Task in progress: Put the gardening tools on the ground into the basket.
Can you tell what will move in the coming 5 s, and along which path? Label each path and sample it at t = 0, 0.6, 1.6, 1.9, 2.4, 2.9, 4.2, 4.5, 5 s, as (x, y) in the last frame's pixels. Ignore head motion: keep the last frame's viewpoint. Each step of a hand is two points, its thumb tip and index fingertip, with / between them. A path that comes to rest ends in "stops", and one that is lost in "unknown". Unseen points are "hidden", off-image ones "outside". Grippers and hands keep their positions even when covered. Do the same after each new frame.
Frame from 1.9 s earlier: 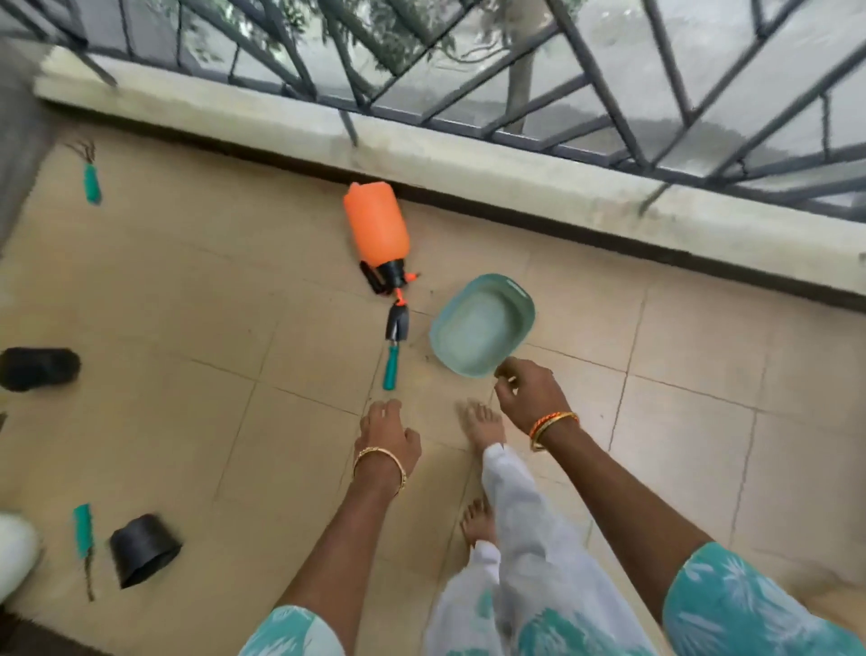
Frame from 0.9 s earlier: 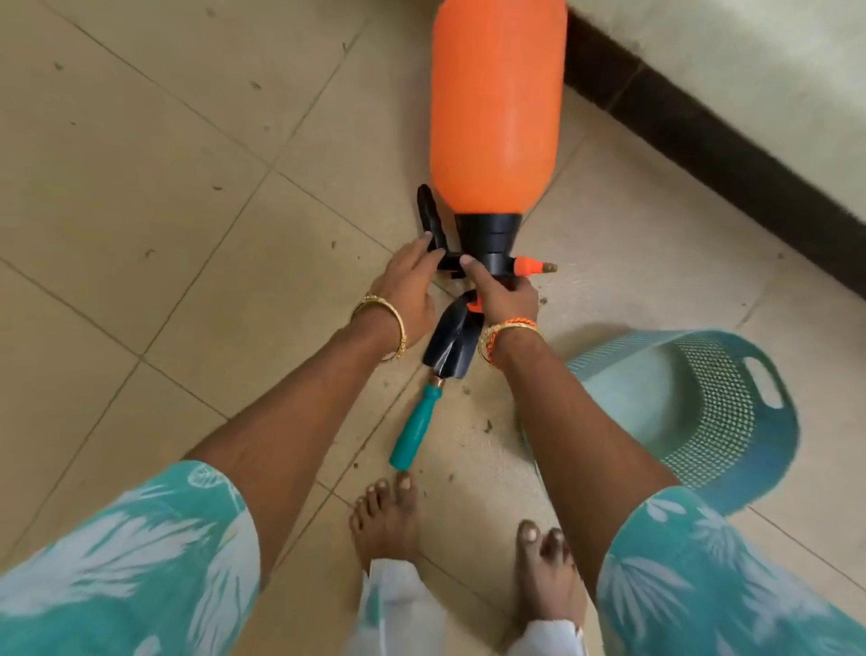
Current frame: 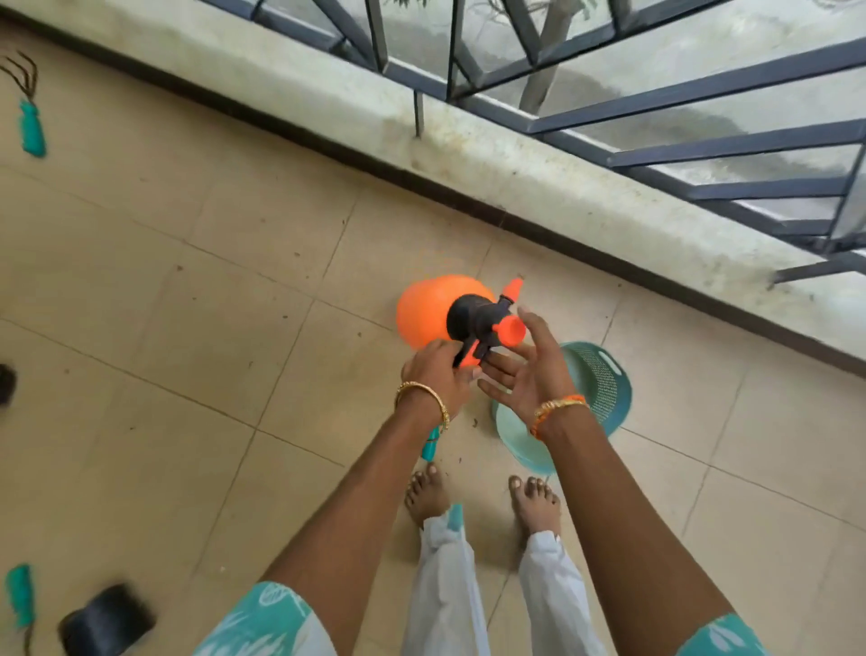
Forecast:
orange pump sprayer: (447, 312) (593, 496) outside outside outside outside outside stops
left hand: (473, 364)/(463, 357) (605, 586)/(592, 562) outside outside outside outside outside outside (632, 631)/(616, 616)
right hand: (507, 316)/(483, 338) (765, 628)/(711, 575) outside outside outside outside outside outside (805, 602)/(791, 597)

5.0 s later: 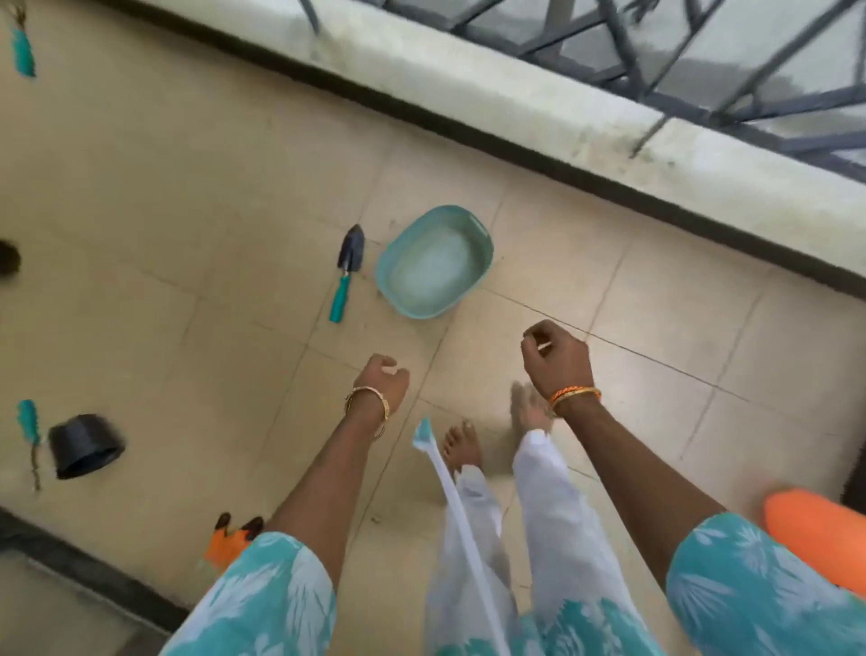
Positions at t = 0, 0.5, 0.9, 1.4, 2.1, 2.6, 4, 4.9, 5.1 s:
teal plastic basket: (434, 262) (436, 263) (440, 266) (478, 312) (648, 373) (858, 394) (853, 361) stops
left hand: (407, 374)/(403, 371) (407, 319)/(403, 325) (423, 320)/(423, 317) (412, 335)/(414, 329) (634, 408)/(623, 391) outside (849, 386)/(860, 376) (802, 383)/(788, 345) (732, 387)/(711, 350)
right hand: (528, 341)/(524, 342) (477, 249)/(491, 233) (494, 244)/(492, 240) (531, 335)/(533, 324) (660, 454)/(671, 457) (860, 468)/outside outside/(864, 418) outside (862, 386)/(836, 376)

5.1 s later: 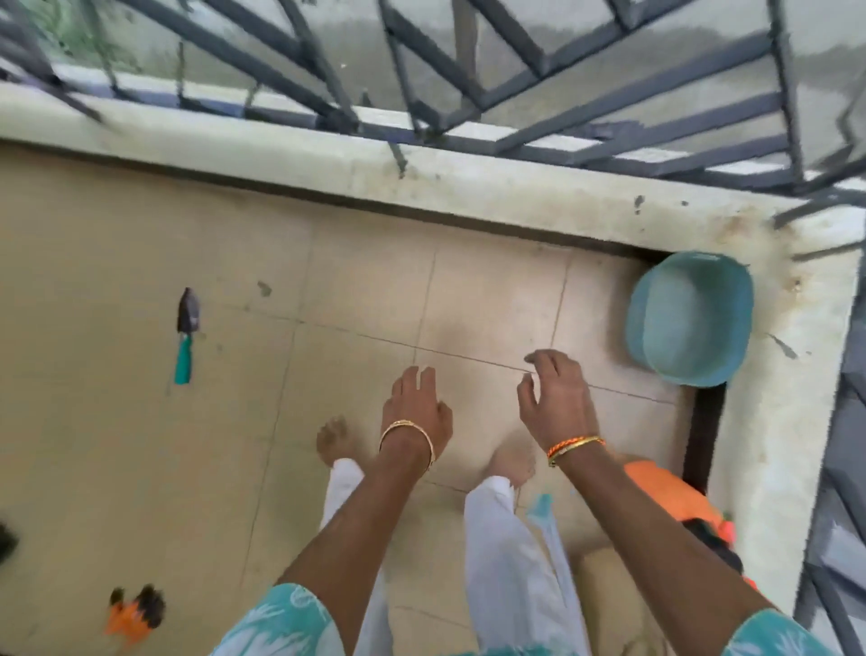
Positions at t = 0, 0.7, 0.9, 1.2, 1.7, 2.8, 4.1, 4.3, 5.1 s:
trowel with teal handle: (185, 334) (185, 334) (185, 334) (185, 334) (189, 338) (172, 369) (693, 328) (699, 310) (686, 316)
left hand: (433, 397)/(421, 363) (129, 461)/(140, 453) (116, 467)/(125, 462) (149, 423)/(152, 418) (187, 378)/(178, 377) (120, 362)/(134, 363) (698, 290)/(712, 281) (700, 293)/(709, 275) (655, 308)/(671, 294)
right hand: (523, 378)/(520, 369) (218, 395)/(210, 400) (178, 397)/(167, 406) (176, 366)/(182, 368) (181, 355)/(194, 357) (165, 397)/(182, 383) (695, 370)/(704, 367) (691, 349)/(705, 347) (704, 346)/(709, 347)

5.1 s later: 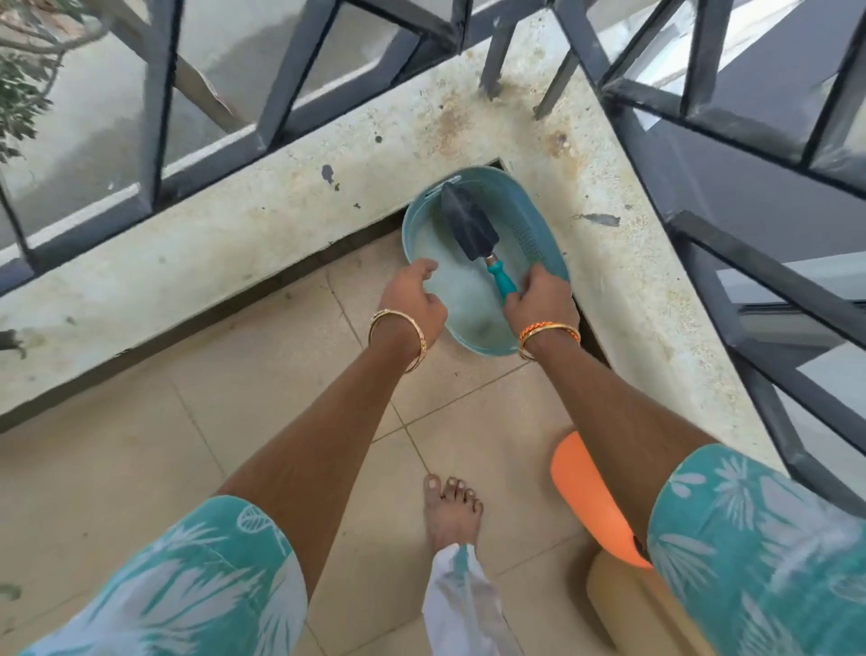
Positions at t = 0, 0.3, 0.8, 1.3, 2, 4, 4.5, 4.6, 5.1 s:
left hand: (423, 297)/(434, 262) (349, 397)/(345, 344) outside outside outside outside outside outside outside
right hand: (517, 291)/(525, 285) (448, 354)/(448, 335) outside/(99, 647) outside outside outside outside outside outside

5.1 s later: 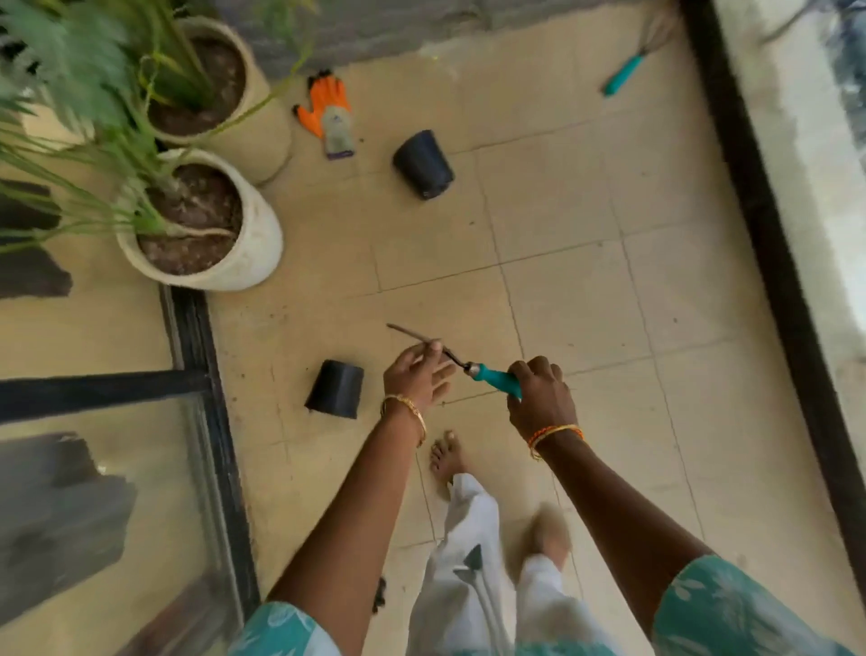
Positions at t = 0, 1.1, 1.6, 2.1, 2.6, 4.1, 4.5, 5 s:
thin weeder with teal handle: (471, 368) outside outside outside outside outside outside hidden
left hand: (446, 348)/(446, 350) outside outside outside outside outside outside outside
right hand: (521, 396)/(519, 375) outside outside outside outside outside outside outside

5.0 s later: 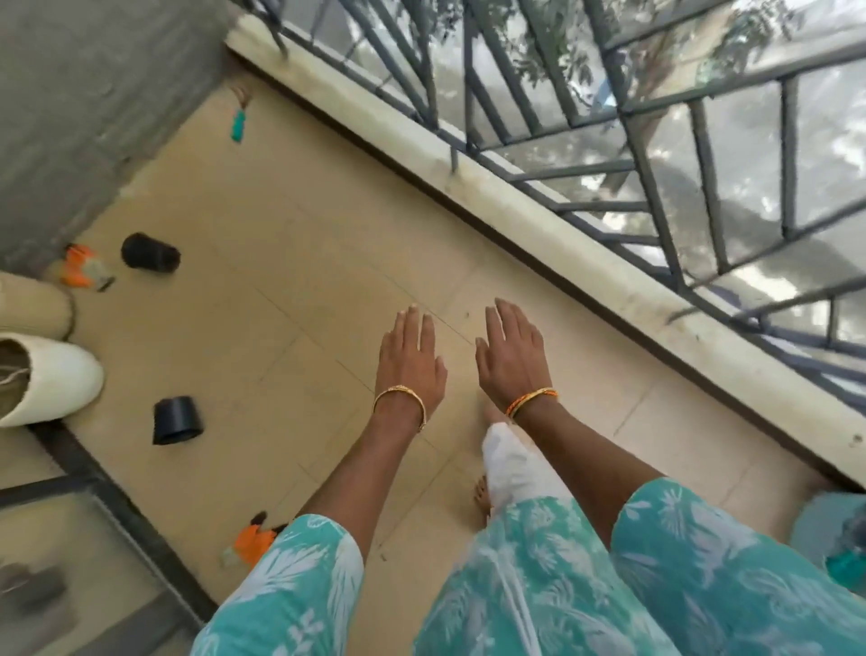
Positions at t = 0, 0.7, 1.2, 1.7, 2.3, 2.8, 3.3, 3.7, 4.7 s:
three-pronged hand cultivator: (240, 115) (240, 115) (240, 115) (240, 115) (240, 114) (235, 113) (192, 72) (213, 76) (366, 307)
left hand: (431, 347)/(414, 303) (237, 203)/(207, 184) (116, 87)/(118, 92) (128, 74)/(135, 72) (213, 118)/(218, 119) (222, 99)/(225, 111) (176, 54)/(173, 54) (188, 48)/(177, 39) (382, 253)/(385, 259)
right hand: (478, 339)/(489, 310) (267, 161)/(273, 143) (163, 50)/(188, 64) (174, 56)/(183, 57) (230, 127)/(244, 127) (228, 125)/(240, 126) (199, 87)/(213, 87) (226, 102)/(242, 99) (346, 355)/(369, 357)

